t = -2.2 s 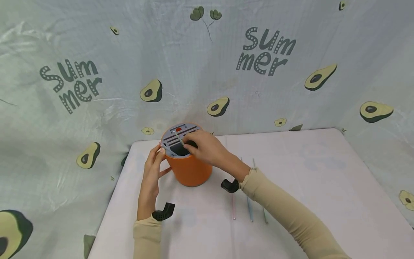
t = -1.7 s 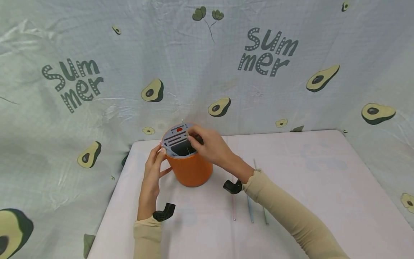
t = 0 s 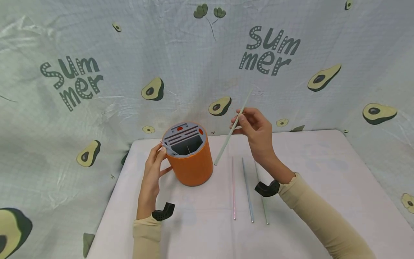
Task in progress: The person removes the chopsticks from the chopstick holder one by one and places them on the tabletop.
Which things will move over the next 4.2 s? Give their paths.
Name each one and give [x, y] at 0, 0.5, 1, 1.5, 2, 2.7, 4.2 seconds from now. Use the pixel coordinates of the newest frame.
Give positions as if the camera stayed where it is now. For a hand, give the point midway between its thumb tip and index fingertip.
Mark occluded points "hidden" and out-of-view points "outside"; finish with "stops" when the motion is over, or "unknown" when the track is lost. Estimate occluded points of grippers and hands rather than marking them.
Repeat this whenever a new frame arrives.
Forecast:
pale green chopstick: [232, 130] [255, 154] [265, 171] [274, 184] [275, 190] [274, 190] [272, 185]
right hand: [234, 116] [254, 140] [264, 153] [268, 168] [268, 174] [267, 176] [209, 159]

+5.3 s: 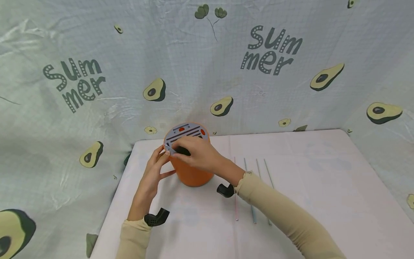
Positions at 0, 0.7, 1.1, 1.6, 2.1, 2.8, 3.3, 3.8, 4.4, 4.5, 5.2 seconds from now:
light blue chopstick: [171, 149] [175, 150] [179, 145] [191, 133] [209, 121] [239, 111] [260, 115] [273, 135] [284, 163] [285, 167] [290, 189]
right hand: [170, 155] [173, 155] [176, 146] [185, 129] [208, 111] [240, 98] [258, 103] [266, 122] [277, 146] [278, 150] [283, 171]

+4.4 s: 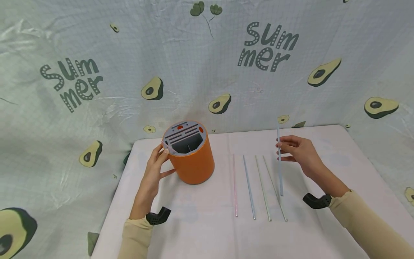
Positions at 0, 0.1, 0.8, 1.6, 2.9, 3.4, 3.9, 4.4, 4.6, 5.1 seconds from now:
light blue chopstick: [280, 158] [281, 163] [286, 185] [283, 187] [284, 183] stops
right hand: [275, 142] [276, 147] [281, 168] [279, 172] [276, 167] [258, 160] [227, 155] [197, 150] [187, 150] [171, 156]

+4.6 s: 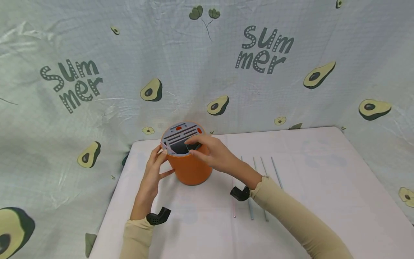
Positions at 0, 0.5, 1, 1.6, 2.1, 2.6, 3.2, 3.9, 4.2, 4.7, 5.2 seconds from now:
pink chopstick: [162, 145] [168, 148] [171, 149] [173, 142] [185, 125] [208, 105] [242, 130] [276, 158] [284, 170] [293, 186] [293, 188]
right hand: [185, 150] [170, 156] [171, 153] [171, 147] [181, 125] [204, 100] [237, 120] [269, 144] [277, 157] [285, 172] [284, 175]

